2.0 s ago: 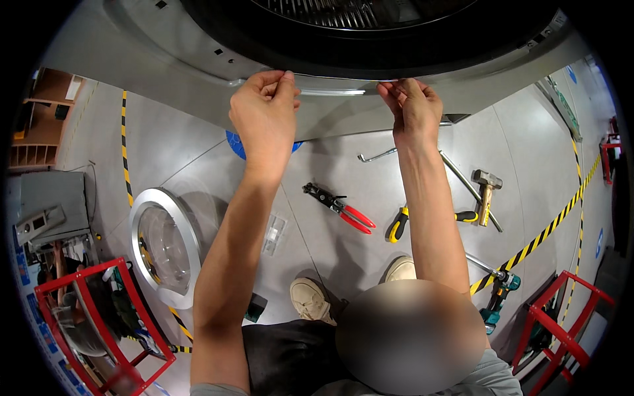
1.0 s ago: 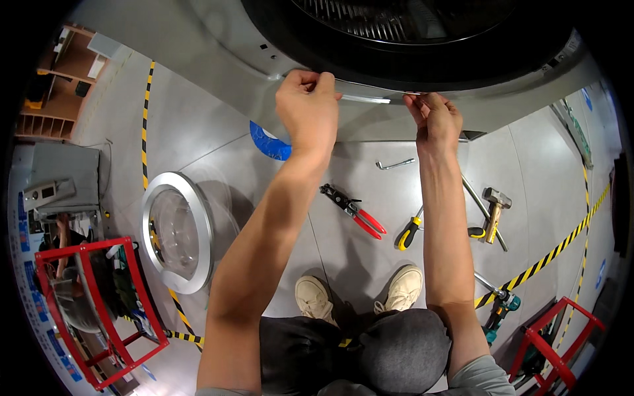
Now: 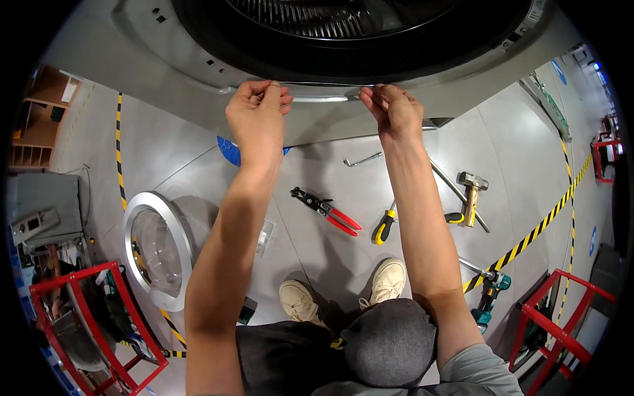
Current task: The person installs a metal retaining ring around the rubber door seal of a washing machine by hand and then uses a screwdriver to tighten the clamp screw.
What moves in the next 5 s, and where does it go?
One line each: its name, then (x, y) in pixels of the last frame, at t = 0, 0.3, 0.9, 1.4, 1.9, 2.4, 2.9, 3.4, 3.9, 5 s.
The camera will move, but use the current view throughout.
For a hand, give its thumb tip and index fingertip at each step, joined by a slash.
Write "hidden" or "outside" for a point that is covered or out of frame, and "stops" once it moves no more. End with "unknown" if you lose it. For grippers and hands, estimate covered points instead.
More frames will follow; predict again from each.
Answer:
thin metal wire retaining ring: (322, 85) (326, 87) (346, 86) (347, 86) (359, 85) (371, 81) (373, 88) (344, 85) stops
left hand: (275, 82)/(277, 83) (273, 82)/(272, 85) (272, 82)/(273, 84) (275, 83)/(276, 85) (279, 86)/(274, 96) (308, 92)/(306, 99) (306, 99)/(307, 100) (273, 85)/(274, 101) (278, 87)/(283, 103) (284, 82)/(284, 99)
right hand: (381, 86)/(380, 87) (387, 84)/(387, 85) (430, 77)/(427, 78) (430, 77)/(428, 78) (439, 84)/(440, 78) (441, 79)/(439, 73) (440, 86)/(441, 81) (420, 77)/(420, 78) (418, 79)/(416, 79) (412, 79)/(421, 82)

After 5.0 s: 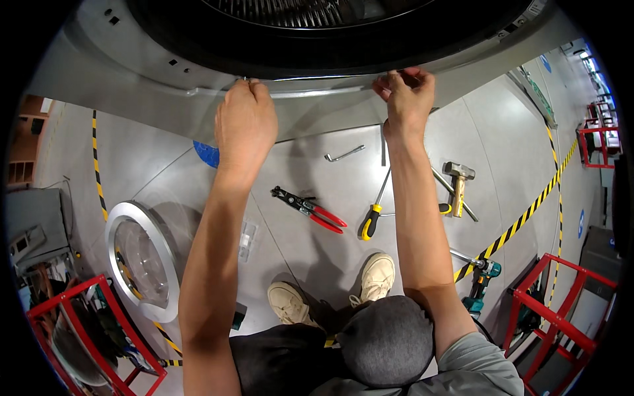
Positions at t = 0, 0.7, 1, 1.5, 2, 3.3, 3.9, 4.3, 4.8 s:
thin metal wire retaining ring: (322, 77) (313, 78) (310, 77) (300, 80) (284, 81) (293, 79) (272, 81) (259, 78) (253, 77)
left hand: (255, 78)/(257, 96) (252, 78)/(255, 98) (250, 80)/(253, 98) (250, 80)/(250, 102) (248, 81)/(251, 97) (254, 79)/(254, 94) (252, 79)/(251, 98) (252, 82)/(254, 96) (242, 82)/(243, 85)
right hand: (394, 69)/(403, 72) (385, 70)/(383, 72) (384, 69)/(382, 71) (363, 72)/(361, 75) (331, 76)/(328, 79) (333, 76)/(331, 83) (288, 79)/(292, 57) (270, 78)/(277, 63) (263, 77)/(274, 64)

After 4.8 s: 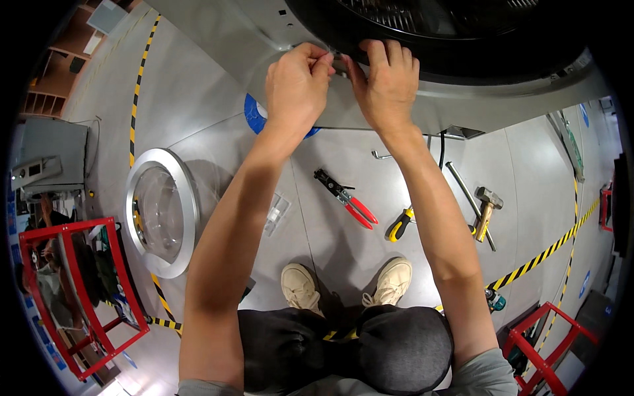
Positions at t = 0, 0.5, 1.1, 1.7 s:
left hand: (329, 56)/(326, 60) (333, 58)/(331, 59) (322, 72)/(319, 66) (329, 65)/(324, 55)
right hand: (347, 59)/(362, 50) (352, 57)/(367, 52) (330, 58)/(360, 42) (336, 59)/(356, 47)

